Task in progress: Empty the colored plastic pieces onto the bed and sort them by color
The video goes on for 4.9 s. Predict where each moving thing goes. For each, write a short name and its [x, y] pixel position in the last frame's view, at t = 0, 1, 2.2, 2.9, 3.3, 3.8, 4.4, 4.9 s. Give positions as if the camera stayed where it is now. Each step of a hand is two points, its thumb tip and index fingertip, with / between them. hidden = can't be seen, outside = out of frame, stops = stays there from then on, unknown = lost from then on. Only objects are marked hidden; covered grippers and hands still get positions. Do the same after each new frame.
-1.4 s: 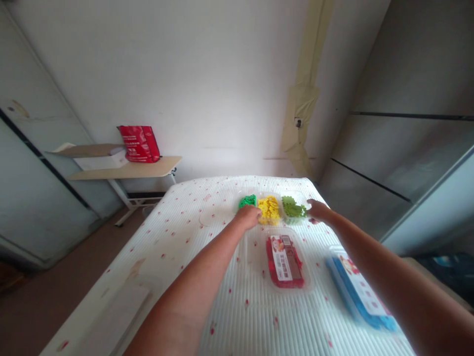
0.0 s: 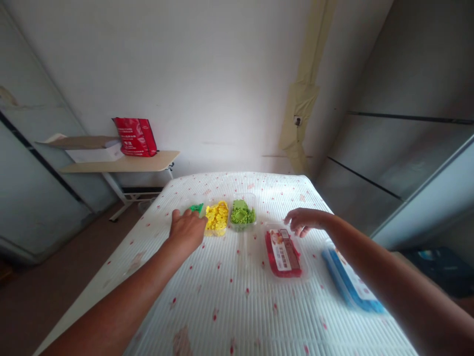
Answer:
clear box of red pieces: [284, 252] [323, 220] stops
clear box of dark green pieces: [195, 211] [194, 215] [188, 220] [185, 219] [190, 217] [209, 222] [207, 230] [201, 253]
clear box of yellow pieces: [216, 218] [216, 218] [216, 218] [216, 218] [216, 217] [236, 223] [234, 224] [235, 231]
clear box of lime green pieces: [242, 214] [242, 214] [242, 214] [242, 214] [243, 211] [264, 219] [269, 225] [269, 225]
large plain clear lid: hidden hidden [120, 315] hidden hidden [114, 320] [129, 306] [117, 317]
left hand: [197, 225]/[203, 229] [186, 233]/[191, 232] [92, 326]/[93, 307] [184, 244]/[191, 228] [198, 237]/[205, 231] [221, 243]/[226, 241] [147, 305]/[137, 277] [140, 347]/[132, 292]
right hand: [294, 231]/[285, 226] [333, 206]/[325, 203] [276, 191]/[273, 190] [222, 230]/[225, 224] [219, 233]/[226, 227] [245, 242]/[247, 232] [226, 249]/[221, 240] [205, 272]/[207, 283]

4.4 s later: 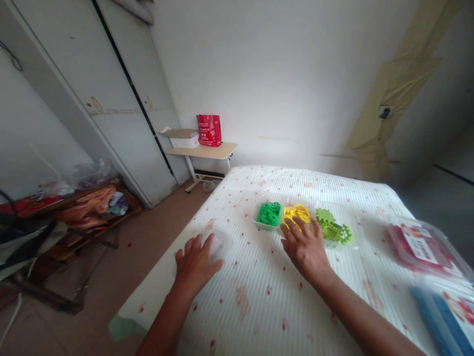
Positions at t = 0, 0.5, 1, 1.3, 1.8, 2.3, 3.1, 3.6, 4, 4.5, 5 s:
clear box of dark green pieces: [269, 215] [263, 232] [277, 289] [281, 293] [281, 293] [281, 293] [279, 288] [280, 288] [280, 289] [282, 289] [285, 290]
large plain clear lid: [210, 251] [203, 255] [209, 256] [255, 258] [289, 285] [282, 285] [278, 283] [279, 283] [279, 284] [281, 284] [284, 285]
left hand: [220, 256]/[214, 234] [215, 282]/[210, 243] [219, 279]/[233, 231] [224, 260]/[277, 240] [263, 264]/[266, 253] [255, 267]/[260, 253] [268, 237]/[263, 243] [268, 239]/[265, 252] [267, 238]/[263, 253] [268, 282]/[266, 264] [271, 282]/[270, 269]
right hand: [285, 237]/[281, 227] [265, 249]/[266, 259] [291, 307]/[285, 287] [303, 243]/[302, 216] [303, 241]/[298, 235] [296, 245]/[295, 243] [299, 245]/[303, 254] [300, 245]/[299, 258] [305, 246]/[299, 259] [304, 293]/[294, 274] [300, 293]/[292, 277]

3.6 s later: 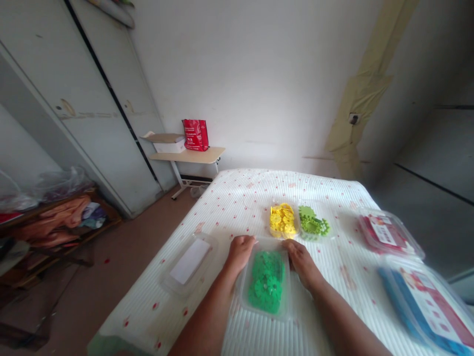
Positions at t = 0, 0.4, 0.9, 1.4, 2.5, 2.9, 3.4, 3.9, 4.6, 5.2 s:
clear box of dark green pieces: [267, 281] [266, 282] [268, 281] [270, 282] [347, 293] [361, 291] [367, 293] stops
clear box of yellow pieces: [283, 220] [283, 220] [283, 220] [283, 220] [283, 220] [283, 220] [283, 220] [282, 219] [249, 228] [245, 229]
clear box of lime green pieces: [314, 222] [314, 222] [314, 222] [314, 222] [314, 222] [314, 222] [314, 222] [313, 221] [282, 229] [290, 228]
large plain clear lid: [267, 277] [266, 277] [267, 277] [269, 277] [348, 290] [363, 289] [370, 289] stops
clear lid with red label: [190, 262] [190, 262] [190, 262] [190, 262] [190, 262] [190, 262] [190, 262] [190, 262] [190, 262] [201, 250]
left hand: [255, 238]/[253, 250] [254, 236]/[251, 251] [255, 277]/[254, 261] [258, 276]/[258, 265] [343, 307]/[336, 279] [352, 303]/[347, 277] [342, 272]/[339, 270] [281, 236]/[279, 234] [239, 247]/[241, 244] [210, 261]/[207, 236]
right hand: [284, 240]/[284, 252] [288, 240]/[284, 253] [288, 282]/[279, 267] [285, 283]/[278, 271] [384, 307]/[387, 290] [411, 300]/[413, 291] [376, 272]/[372, 262] [311, 243]/[305, 228] [277, 255]/[268, 247] [287, 249]/[285, 252]

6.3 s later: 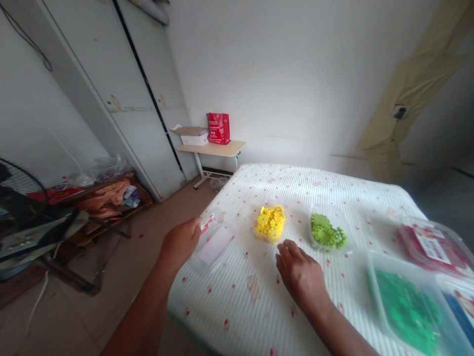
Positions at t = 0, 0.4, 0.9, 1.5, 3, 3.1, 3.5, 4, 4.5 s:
clear lid with red label: [207, 225] [206, 215] [268, 212] [270, 219] stops
left hand: [199, 226]/[204, 222] [190, 210]/[193, 205] [253, 213]/[253, 209] [256, 214]/[257, 210] [266, 197]/[265, 198] [266, 198]/[265, 199] [265, 201]/[264, 204] [256, 212]/[253, 216] [255, 224]/[252, 233]
right hand: [284, 255]/[280, 254] [283, 247]/[277, 239] [278, 216]/[286, 205] [285, 216]/[289, 208] unknown

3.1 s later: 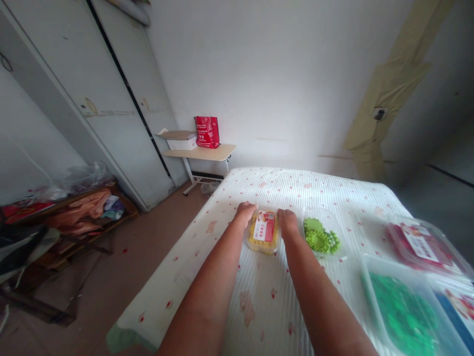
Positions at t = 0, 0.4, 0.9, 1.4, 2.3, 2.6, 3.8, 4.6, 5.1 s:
clear box of yellow pieces: [264, 232] [263, 232] [263, 232] [263, 233] [264, 233] [298, 215] [363, 229] stops
clear box of lime green pieces: [321, 237] [321, 237] [321, 237] [321, 237] [321, 237] [321, 237] [321, 237] [293, 248] [257, 276]
clear lid with red label: [264, 227] [264, 227] [264, 227] [263, 228] [264, 228] [299, 210] [366, 224] [363, 227] [363, 227]
left hand: [257, 204]/[257, 205] [256, 207]/[256, 210] [247, 220]/[244, 225] [247, 234]/[243, 244] [242, 238]/[244, 249] [250, 244]/[256, 254] [261, 245]/[261, 256] [261, 246]/[259, 256] [210, 290]/[205, 261]

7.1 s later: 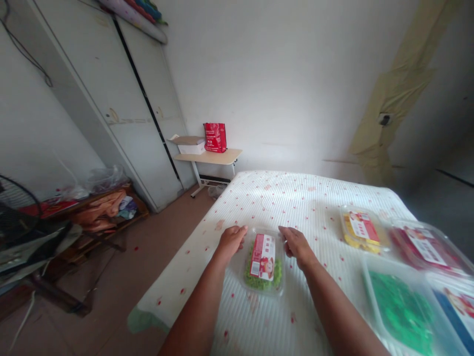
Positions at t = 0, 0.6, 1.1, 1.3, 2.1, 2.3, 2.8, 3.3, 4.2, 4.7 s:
clear box of lime green pieces: [264, 267] [263, 266] [264, 268] [263, 267] [264, 267] [266, 266] [303, 242] [331, 222] [335, 236] [341, 249]
clear lid with red label: [264, 257] [263, 258] [264, 260] [263, 259] [264, 259] [264, 259] [300, 235] [327, 217] [333, 230] [338, 243]
left hand: [248, 228]/[245, 237] [254, 227]/[249, 236] [253, 229]/[249, 238] [253, 228]/[248, 238] [252, 265]/[239, 275] [254, 265]/[241, 276] [289, 238]/[280, 248] [315, 220]/[308, 226] [318, 234]/[310, 238] [325, 247]/[313, 252]
right hand: [280, 226]/[283, 238] [278, 230]/[284, 241] [278, 232]/[280, 241] [278, 229]/[281, 240] [280, 276]/[287, 282] [280, 276]/[287, 280] [360, 270]/[348, 257] [432, 295]/[411, 285] [423, 284]/[404, 278] [430, 287]/[411, 280]

